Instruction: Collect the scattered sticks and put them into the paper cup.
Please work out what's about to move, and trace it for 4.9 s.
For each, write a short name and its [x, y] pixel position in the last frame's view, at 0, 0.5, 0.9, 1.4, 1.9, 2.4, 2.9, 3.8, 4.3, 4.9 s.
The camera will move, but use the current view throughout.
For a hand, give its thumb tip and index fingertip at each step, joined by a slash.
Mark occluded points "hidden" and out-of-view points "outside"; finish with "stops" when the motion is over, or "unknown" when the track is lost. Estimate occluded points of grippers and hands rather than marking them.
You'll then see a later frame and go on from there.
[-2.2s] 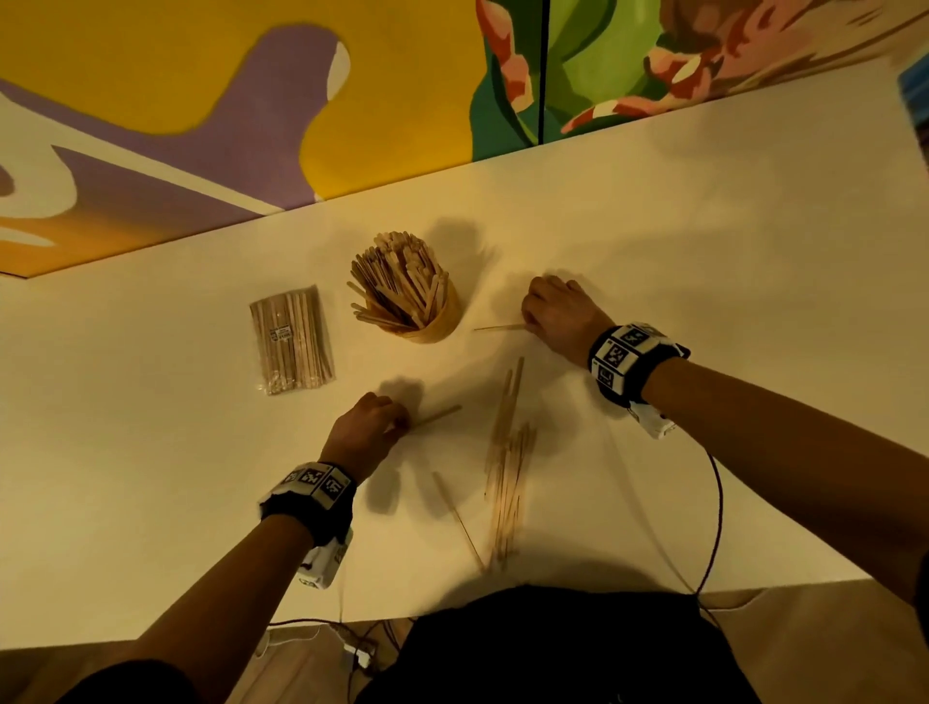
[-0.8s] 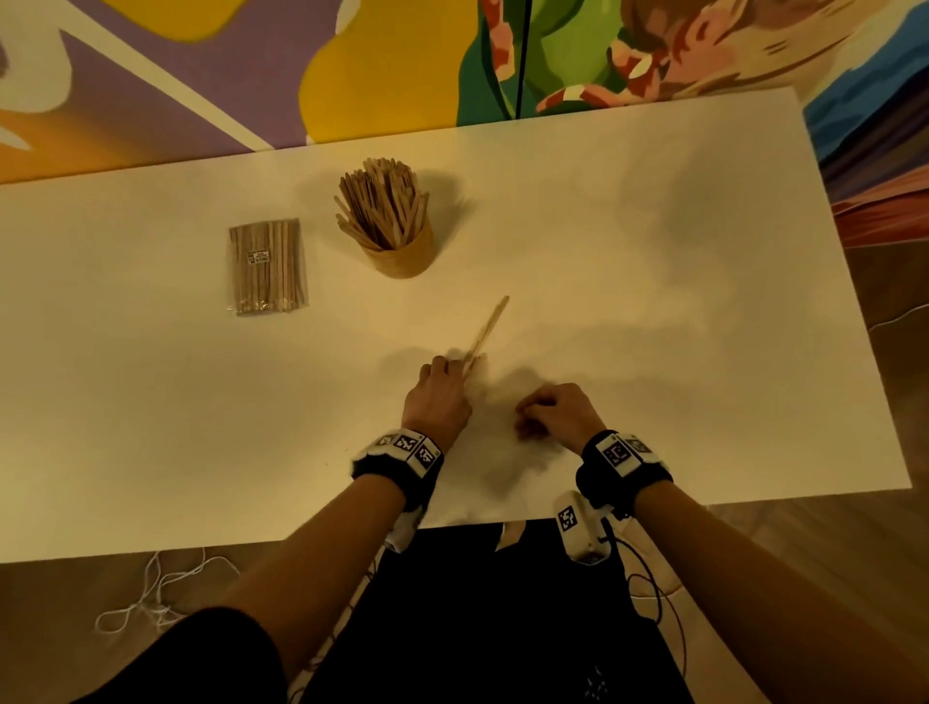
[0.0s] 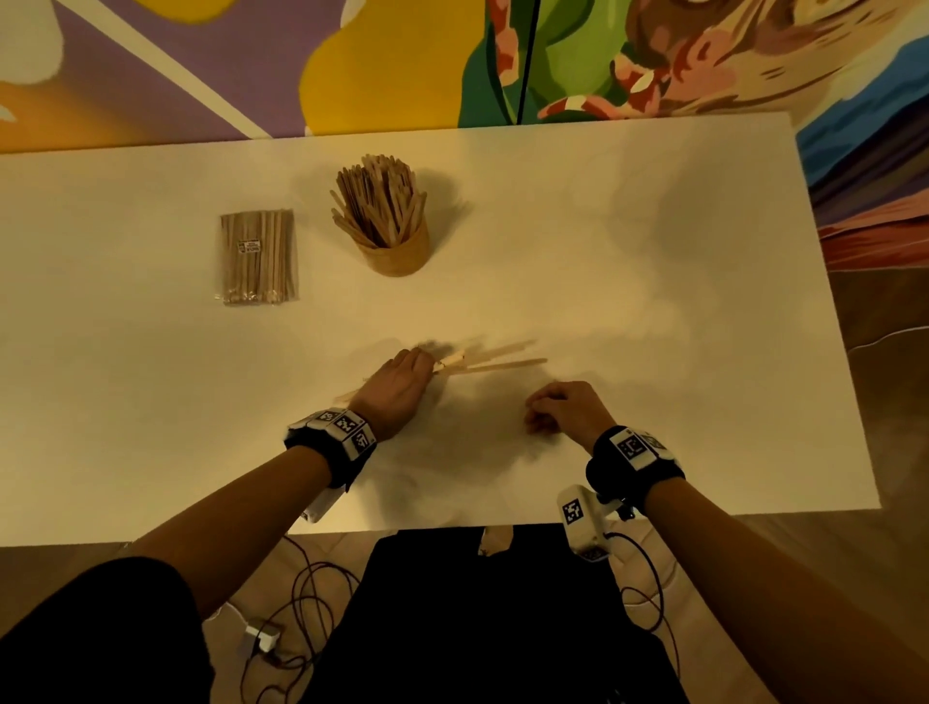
bunch of thin wooden sticks: [440, 366] [442, 339] [438, 358] [368, 342] [345, 316] [361, 326] [405, 349] [406, 365] [396, 359] [400, 381]
single wooden stick: [501, 366] [501, 366] [501, 366] [501, 366] [501, 366] [501, 366] hidden hidden hidden [467, 368]
left hand: [424, 376]/[429, 369] [428, 349]/[421, 360] [424, 365]/[418, 386] [405, 306]/[388, 335] [359, 272]/[344, 310] [385, 289]/[370, 332] [419, 370]/[420, 365] [376, 365]/[390, 385] [379, 339]/[398, 361] [397, 400]/[384, 418]
right hand: [535, 407]/[528, 412] [505, 366]/[493, 377] [527, 290]/[501, 302] [457, 265]/[428, 291] [392, 377]/[372, 413] [396, 354]/[382, 376] [379, 342]/[392, 346] [425, 353]/[423, 352] [405, 344]/[408, 349] [468, 346]/[471, 360]

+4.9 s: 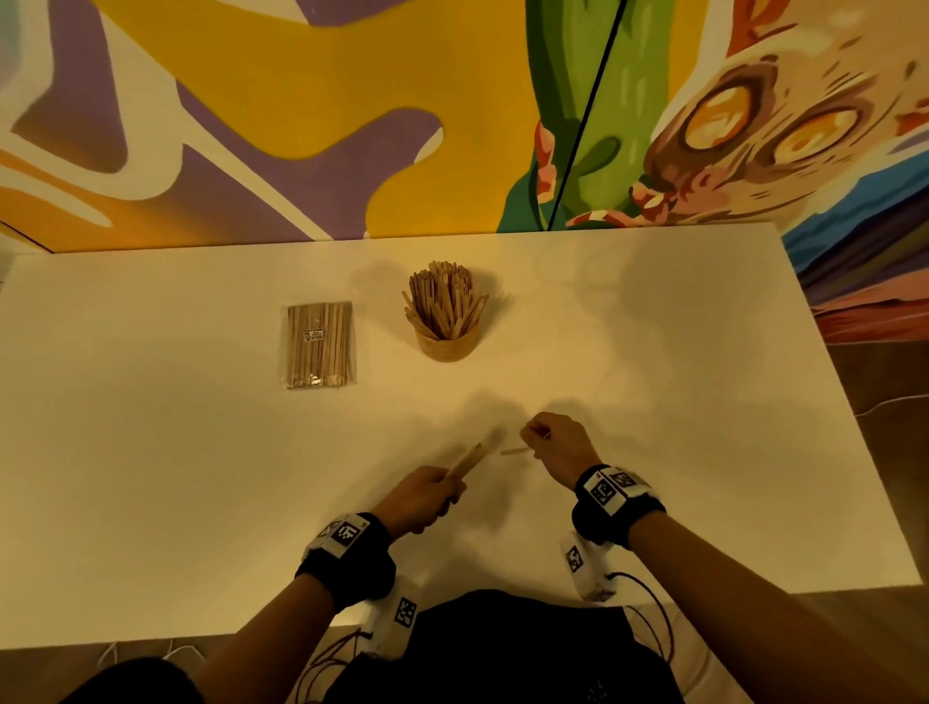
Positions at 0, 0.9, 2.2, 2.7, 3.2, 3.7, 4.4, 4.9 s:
bunch of thin wooden sticks: [464, 463] [414, 437] [470, 461] [457, 427] [450, 392] [450, 367] [464, 297] hidden
single wooden stick: [528, 450] [452, 451] hidden hidden hidden hidden hidden hidden
left hand: [463, 482]/[453, 500] [424, 431]/[436, 449] [485, 471]/[482, 480] [454, 428]/[463, 425] [442, 398]/[454, 407] [420, 358]/[441, 380] [427, 340]/[433, 336] [376, 347]/[387, 343]
right hand: [523, 428]/[525, 440] [451, 443]/[463, 432] [456, 440]/[477, 458] [452, 397]/[474, 418] [449, 374]/[455, 381] [450, 343]/[461, 349] [460, 276]/[475, 282] [412, 310]/[427, 292]

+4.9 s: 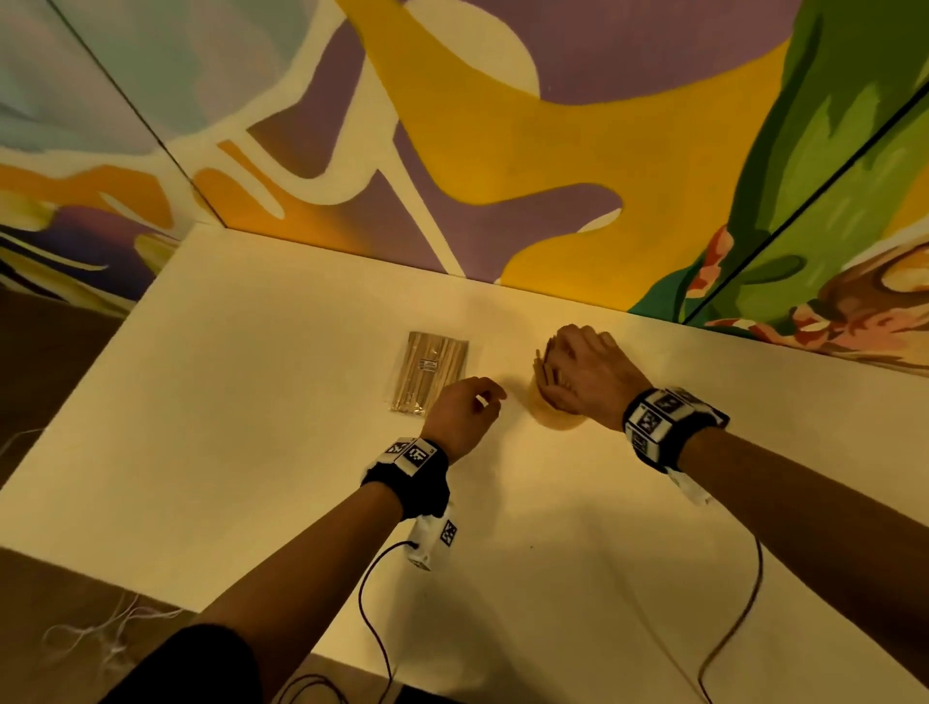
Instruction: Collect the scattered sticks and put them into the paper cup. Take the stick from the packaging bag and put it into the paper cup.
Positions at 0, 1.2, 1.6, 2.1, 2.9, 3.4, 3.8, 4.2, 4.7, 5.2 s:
clear plastic bag of sticks: [430, 373] [507, 462] [689, 609] [748, 702] [615, 557] [587, 552] [576, 567] [567, 596] [561, 596] [563, 582]
left hand: [495, 401]/[506, 399] [506, 494]/[489, 463] [674, 634]/[644, 586] [667, 623]/[669, 640] [493, 505]/[495, 514] [464, 491]/[467, 498] [460, 495]/[462, 499] [464, 502]/[472, 513] [455, 502]/[461, 510] [490, 513]/[497, 523]
right hand: [547, 378]/[560, 362] [786, 403]/[769, 413] [715, 558]/[711, 531] [776, 686]/[737, 690] [798, 538]/[818, 524] [797, 562]/[775, 549] [774, 551]/[718, 558] [695, 583]/[667, 628] [672, 600]/[639, 611] [643, 571]/[625, 520]

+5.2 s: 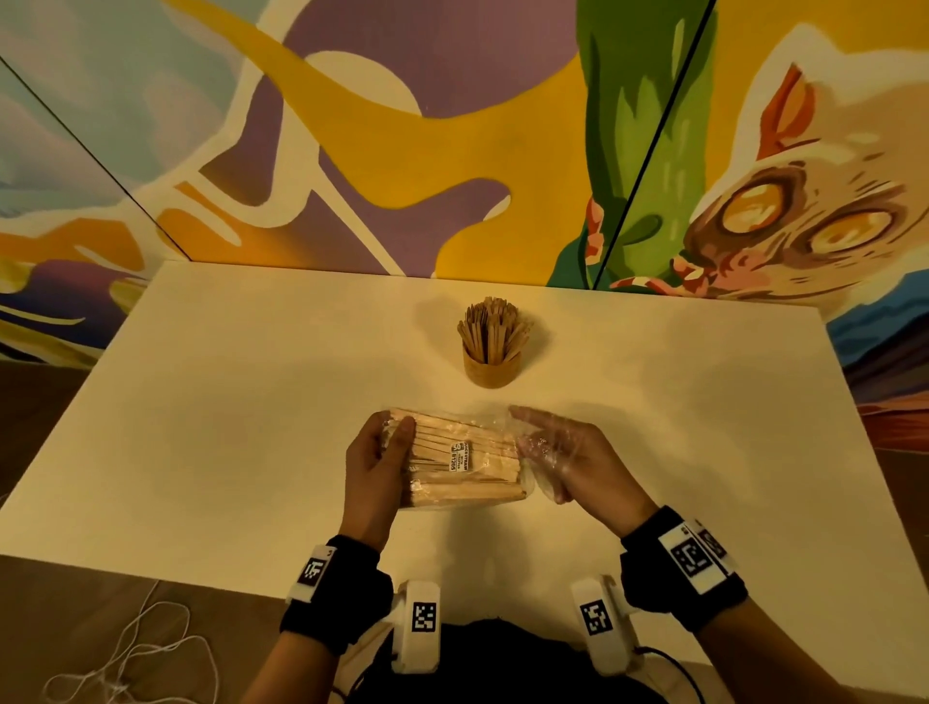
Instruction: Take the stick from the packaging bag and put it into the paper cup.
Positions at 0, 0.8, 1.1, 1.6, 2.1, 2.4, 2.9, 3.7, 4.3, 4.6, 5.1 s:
clear plastic bag of sticks: [462, 459] [499, 458] [502, 458] [512, 454] [496, 453] [486, 454] [438, 473] [410, 497] stops
thick bundle of wooden sticks: hidden hidden hidden hidden [544, 427] [561, 423] [622, 449] [467, 472] [481, 437] [492, 431] [504, 398]
left hand: [406, 421]/[414, 431] [436, 411]/[450, 425] [446, 421]/[457, 436] [449, 421]/[465, 430] [413, 420]/[430, 428] [399, 423]/[416, 429] [353, 464]/[368, 467] [444, 466]/[456, 476] [477, 423]/[493, 459] [479, 407]/[511, 420] [503, 405]/[516, 416]
right hand: [519, 440]/[509, 411] [546, 433]/[536, 428] [542, 424]/[535, 423] [573, 403]/[553, 412] [581, 406]/[583, 409] [603, 399]/[594, 414] [658, 429]/[649, 449] [479, 430]/[488, 452] [467, 379]/[485, 413] [474, 380]/[495, 402] [480, 375]/[503, 388]

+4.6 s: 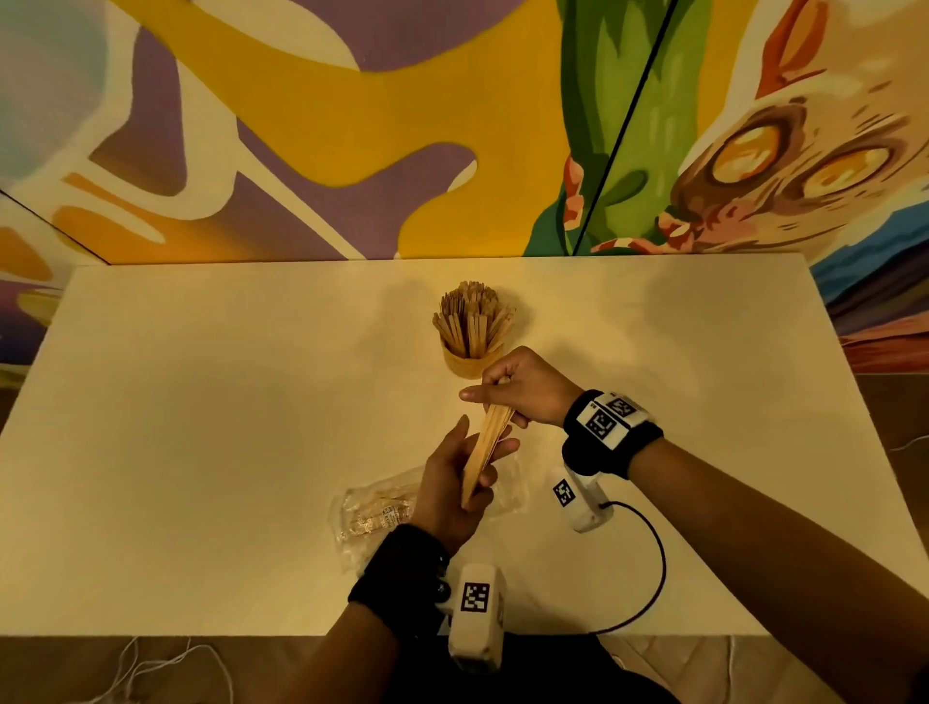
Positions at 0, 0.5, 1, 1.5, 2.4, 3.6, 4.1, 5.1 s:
clear plastic bag of sticks: [399, 511] [399, 511] [399, 511] [399, 511] [399, 511] [426, 470] [415, 468] [448, 470]
thick bundle of wooden sticks: [488, 446] [496, 405] [501, 318] hidden hidden hidden hidden hidden
left hand: [470, 420]/[507, 430] [496, 414]/[511, 422] [454, 355]/[434, 335] [484, 363]/[453, 315] [432, 388]/[406, 352] [386, 511]/[381, 498] [361, 464]/[374, 464] [415, 459]/[411, 439]
right hand: [461, 391]/[487, 412] [467, 383]/[494, 393] [488, 282]/[515, 293] [447, 344]/[457, 333] [465, 299]/[457, 273] [493, 411]/[494, 425] [514, 426]/[486, 433] [490, 455]/[481, 453]

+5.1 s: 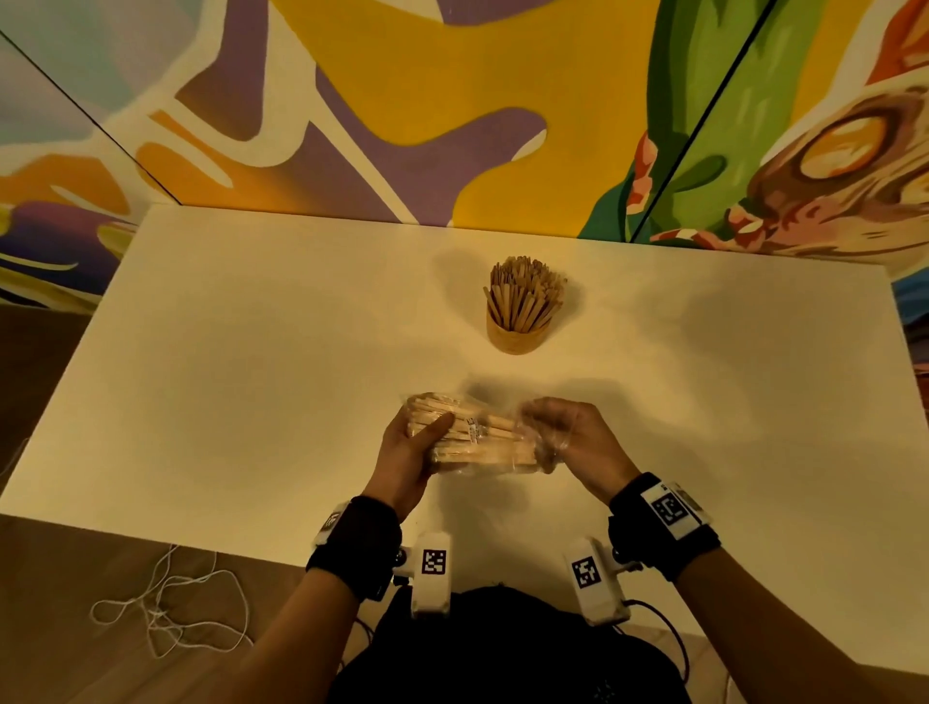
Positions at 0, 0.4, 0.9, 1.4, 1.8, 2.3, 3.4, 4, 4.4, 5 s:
clear plastic bag of sticks: [479, 435] [491, 428] [491, 435] [500, 436] [506, 437] [502, 427] [463, 450] [486, 450] stops
small bundle of wooden sticks: hidden hidden hidden hidden hidden [577, 408] [626, 413] [511, 413] [526, 356] [540, 309]
left hand: [449, 419]/[447, 400] [429, 391]/[446, 405] [435, 401]/[452, 414] [452, 406]/[454, 410] [470, 420]/[467, 416] [429, 406]/[429, 409] [395, 443]/[382, 426] [495, 376]/[504, 397] [520, 359]/[523, 352] [495, 321]/[498, 316]
right hand: [524, 425]/[515, 422] [538, 409]/[538, 397] [551, 413]/[549, 410] [545, 411]/[547, 410] [547, 417]/[548, 414] [600, 403]/[600, 402] [648, 416]/[644, 414] [525, 406]/[524, 411] [535, 340]/[541, 349] [554, 302]/[558, 301]

